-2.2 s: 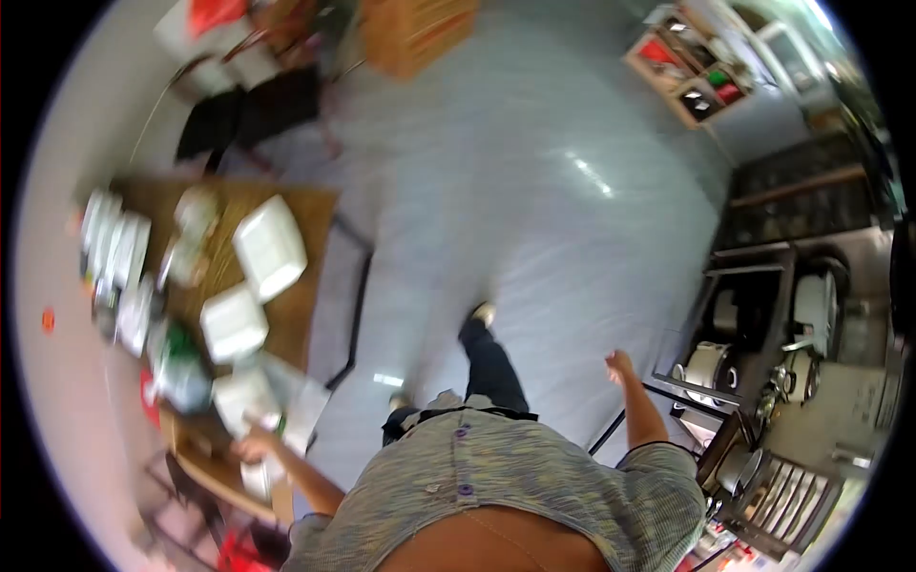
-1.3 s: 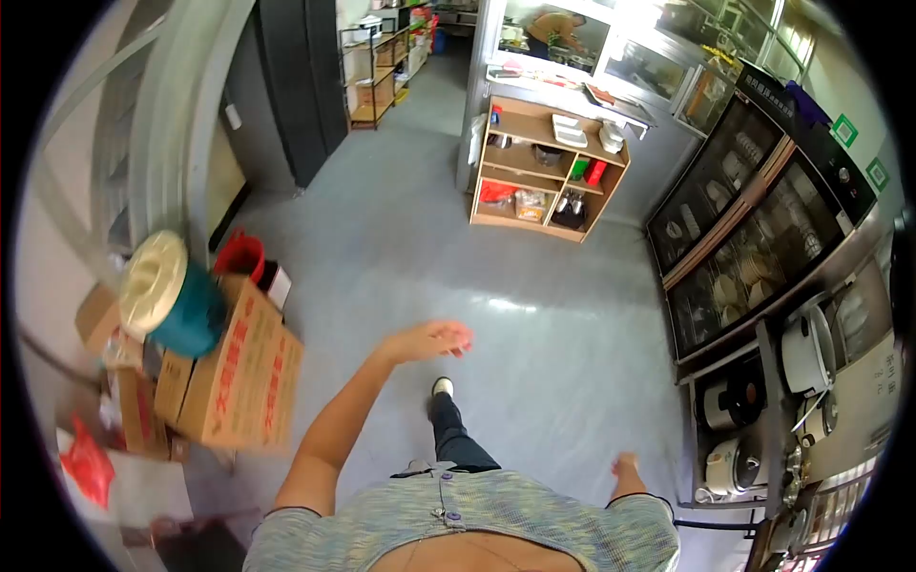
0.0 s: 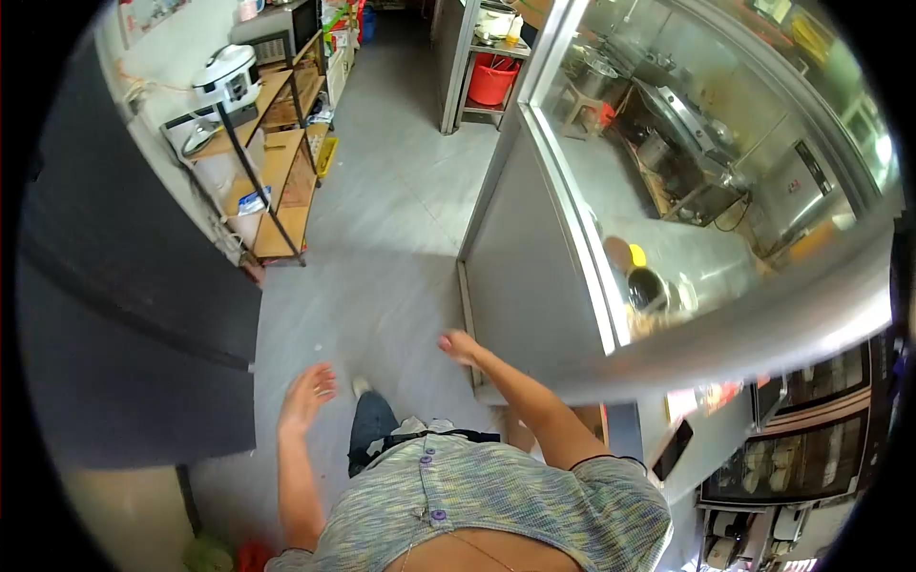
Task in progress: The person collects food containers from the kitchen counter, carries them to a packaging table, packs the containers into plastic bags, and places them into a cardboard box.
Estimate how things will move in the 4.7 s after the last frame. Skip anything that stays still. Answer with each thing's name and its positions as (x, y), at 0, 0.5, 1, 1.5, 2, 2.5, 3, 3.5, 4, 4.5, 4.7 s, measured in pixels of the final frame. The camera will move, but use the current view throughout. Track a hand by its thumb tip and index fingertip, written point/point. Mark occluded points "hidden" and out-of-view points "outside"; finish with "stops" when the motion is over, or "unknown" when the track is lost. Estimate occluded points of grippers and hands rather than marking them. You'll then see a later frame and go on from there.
squeeze bottle of yellow oil: hidden (514, 31) (514, 31) (514, 31) (514, 31) (514, 31) (514, 31) (514, 31) (514, 31) (515, 30) (532, 17)
left hand: (311, 369)/(326, 368) (395, 94)/(404, 101) (486, 51)/(491, 57) (550, 50)/(552, 56) (580, 50)/(582, 55) (582, 38)/(584, 42) (559, 27)/(561, 30) (518, 20)/(519, 22) (527, 28)/(528, 30) (521, 27)/(514, 28) (540, 16)/(530, 15)
right hand: (440, 344)/(444, 344) (479, 267)/(481, 273) (483, 96)/(482, 100) (539, 172)/(536, 173) (592, 116)/(590, 117) (591, 92)/(590, 94) (572, 55)/(571, 57) (543, 38)/(542, 40) (525, 26)/(524, 28) (522, 29)/(514, 24) (537, 14)/(528, 12)

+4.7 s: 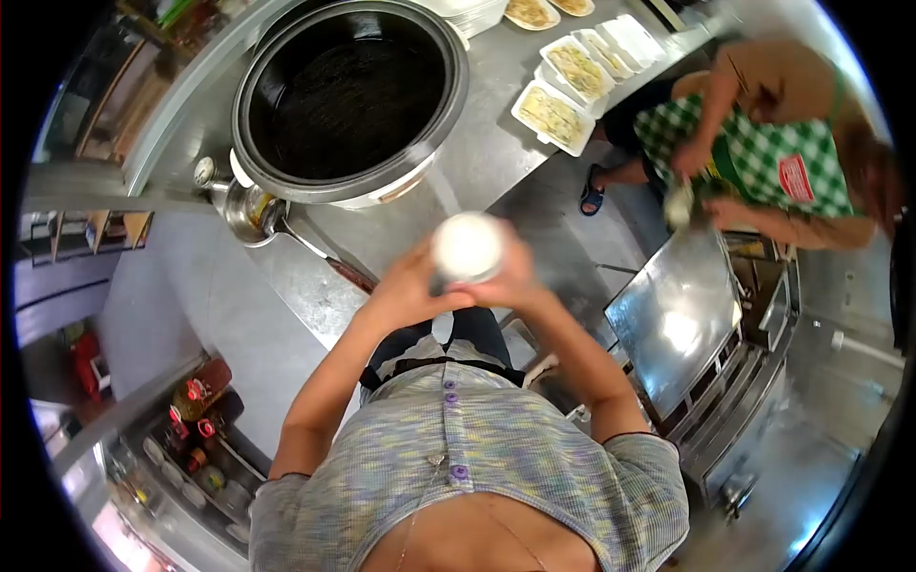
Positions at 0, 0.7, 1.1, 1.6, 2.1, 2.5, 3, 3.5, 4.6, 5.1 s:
squeeze bottle of yellow oil: (469, 249) (649, 153) (654, 158) (656, 124) (662, 104) (655, 102) (662, 81) (621, 85) (481, 29) (481, 29)
left hand: (466, 299)/(451, 239) (496, 239)/(490, 214) (471, 212)/(468, 190) (507, 181)/(504, 161) (510, 163)/(506, 147) (523, 144)/(519, 130) (537, 137)/(532, 126) (520, 162)/(515, 150) (571, 32)/(562, 34) (579, 35)/(568, 41)
right hand: (460, 284)/(469, 219) (623, 136)/(625, 124) (617, 151)/(625, 131) (627, 106)/(635, 97) (630, 89)/(631, 78) (640, 97)/(656, 83) (637, 67)/(638, 63) (607, 68)/(623, 64) (630, 65)/(632, 73) (628, 81)/(622, 83)

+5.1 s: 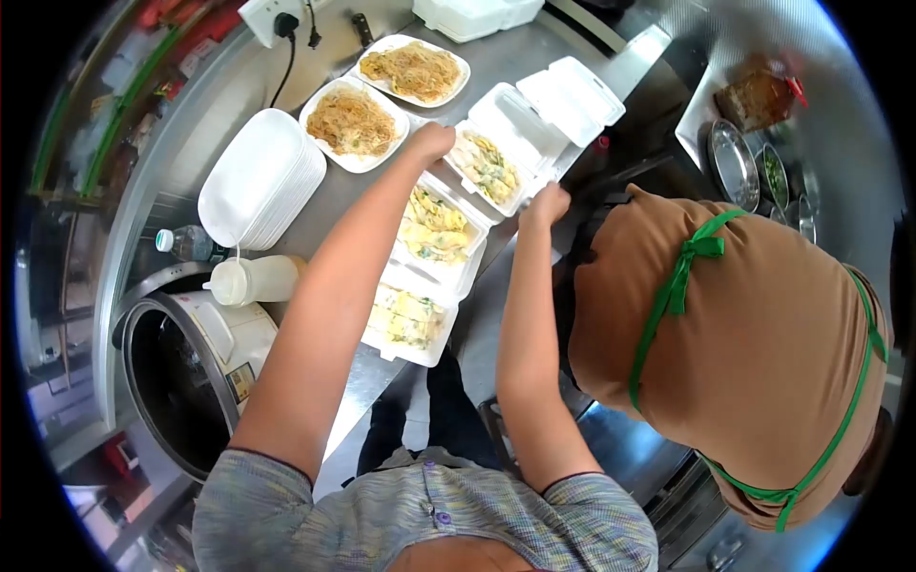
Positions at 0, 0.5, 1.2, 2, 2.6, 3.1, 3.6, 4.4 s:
white foam food container: (494, 154) (440, 156) (235, 531) (213, 540) (235, 517) (244, 511) (250, 496) (249, 489)
white foam food container: (437, 226) (437, 226) (437, 226) (437, 226) (437, 226) (437, 226) (437, 226) (444, 199)
left hand: (452, 129)/(443, 141) (372, 165)/(389, 163) (190, 540)/(202, 518) (223, 550)/(205, 532) (246, 519)/(239, 505) (255, 515)/(247, 500) (257, 503)/(251, 491) (321, 317)/(328, 303)
right hand: (551, 177)/(543, 181) (512, 181)/(497, 166) (249, 515)/(227, 478) (217, 522)/(216, 516) (248, 511)/(246, 504) (251, 509)/(253, 501) (324, 467)/(325, 460) (521, 177)/(522, 170)

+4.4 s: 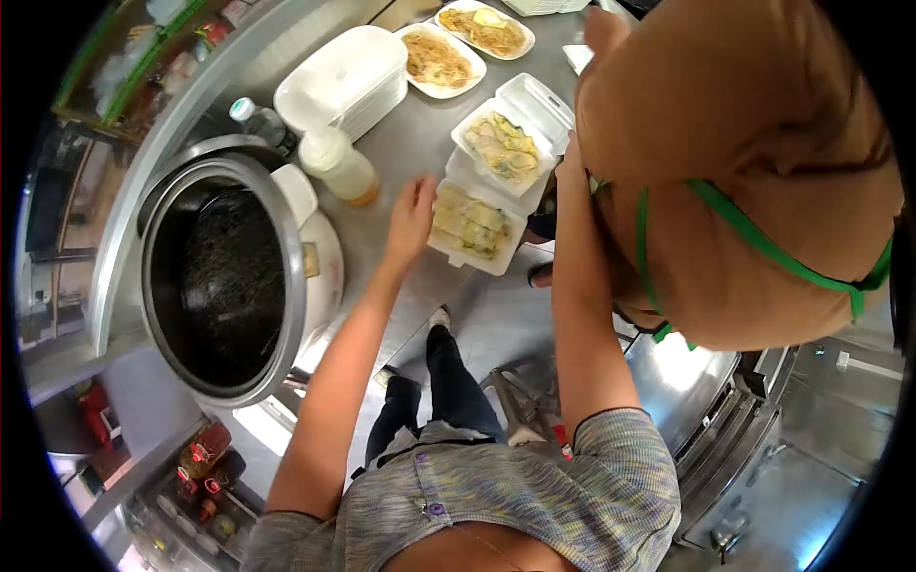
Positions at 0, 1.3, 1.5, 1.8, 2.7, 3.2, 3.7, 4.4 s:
white foam food container: (507, 142) (505, 162) (462, 251) (300, 499) (256, 494) (265, 495) (255, 452) (261, 435)
left hand: (428, 185)/(426, 184) (473, 154)/(458, 154) (403, 282)/(394, 247) (222, 502)/(243, 451) (259, 504)/(256, 484) (266, 502)/(268, 485) (252, 460)/(256, 448) (305, 426)/(304, 411)
right hand: (571, 129)/(571, 127) (579, 184)/(541, 163) (543, 265)/(517, 228) (341, 486)/(319, 440) (270, 479)/(269, 472) (270, 476)/(268, 474) (264, 445)/(263, 430) (546, 220)/(546, 218)

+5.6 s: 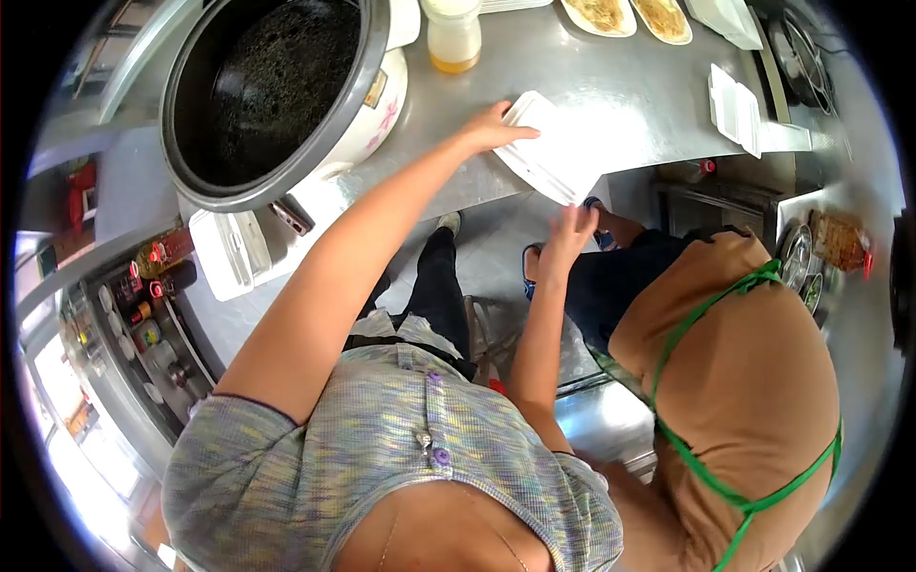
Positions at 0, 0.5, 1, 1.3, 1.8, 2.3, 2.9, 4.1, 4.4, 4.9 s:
white foam food container: (250, 250) (250, 250) (250, 250) (250, 250) hidden hidden hidden (69, 193) (60, 186) (55, 215)
white foam food container: (223, 255) (223, 255) (223, 255) (223, 255) (223, 255) (223, 255) hidden (66, 188) (58, 182) (53, 213)
white foam food container: (551, 149) (496, 230) (418, 222) (407, 221) (270, 306) (205, 246) (239, 229) (62, 179) (54, 174) (49, 209)
empty open white foam container: (736, 110) (736, 110) (736, 107) (702, 96) (526, 103) (526, 103) (526, 103) hidden hidden hidden
left hand: (537, 134)/(512, 115) (458, 213)/(466, 185) (388, 234)/(391, 207) (377, 233)/(381, 202) (251, 324)/(255, 283) (191, 263)/(199, 248) (211, 235)/(236, 216) (58, 195)/(66, 178) (50, 187)/(57, 173) (45, 222)/(49, 213)
right hand: (572, 205)/(589, 200) (553, 229)/(544, 209) (701, 120)/(710, 117) (649, 129)/(666, 123) (416, 232)/(420, 220) (211, 240)/(221, 211) unknown

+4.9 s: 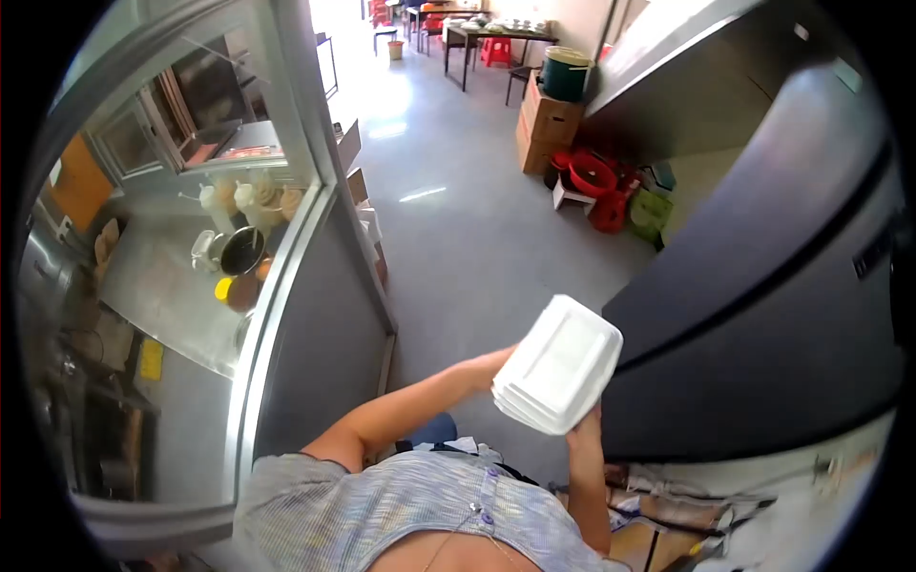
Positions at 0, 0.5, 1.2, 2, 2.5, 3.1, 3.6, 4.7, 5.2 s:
white foam food container: (508, 392) hidden hidden hidden hidden (467, 34) (473, 36) hidden hidden
white foam food container: (522, 389) hidden hidden hidden hidden (470, 34) (476, 36) hidden hidden
white foam food container: (563, 362) (507, 127) (461, 55) (460, 28) (467, 24) (477, 33) stops
white foam food container: hidden hidden (471, 32) (471, 32) (471, 32) (471, 32) (471, 32) (467, 29) (456, 20)
left hand: (537, 343)/(554, 348) (493, 119)/(498, 121) (453, 51)/(457, 56) (454, 23)/(457, 28) (465, 21)/(467, 26) (475, 27)/(476, 32) (478, 31)/(478, 39) (462, 26)/(463, 30) (451, 17)/(452, 21)
right hand: (587, 381)/(580, 369) (526, 133)/(521, 134) (473, 53)/(472, 57) (468, 27)/(465, 30) (472, 22)/(471, 24) (479, 35)/(479, 38) (484, 34)/(484, 37) (481, 29)/(481, 32) (478, 28)/(480, 32)

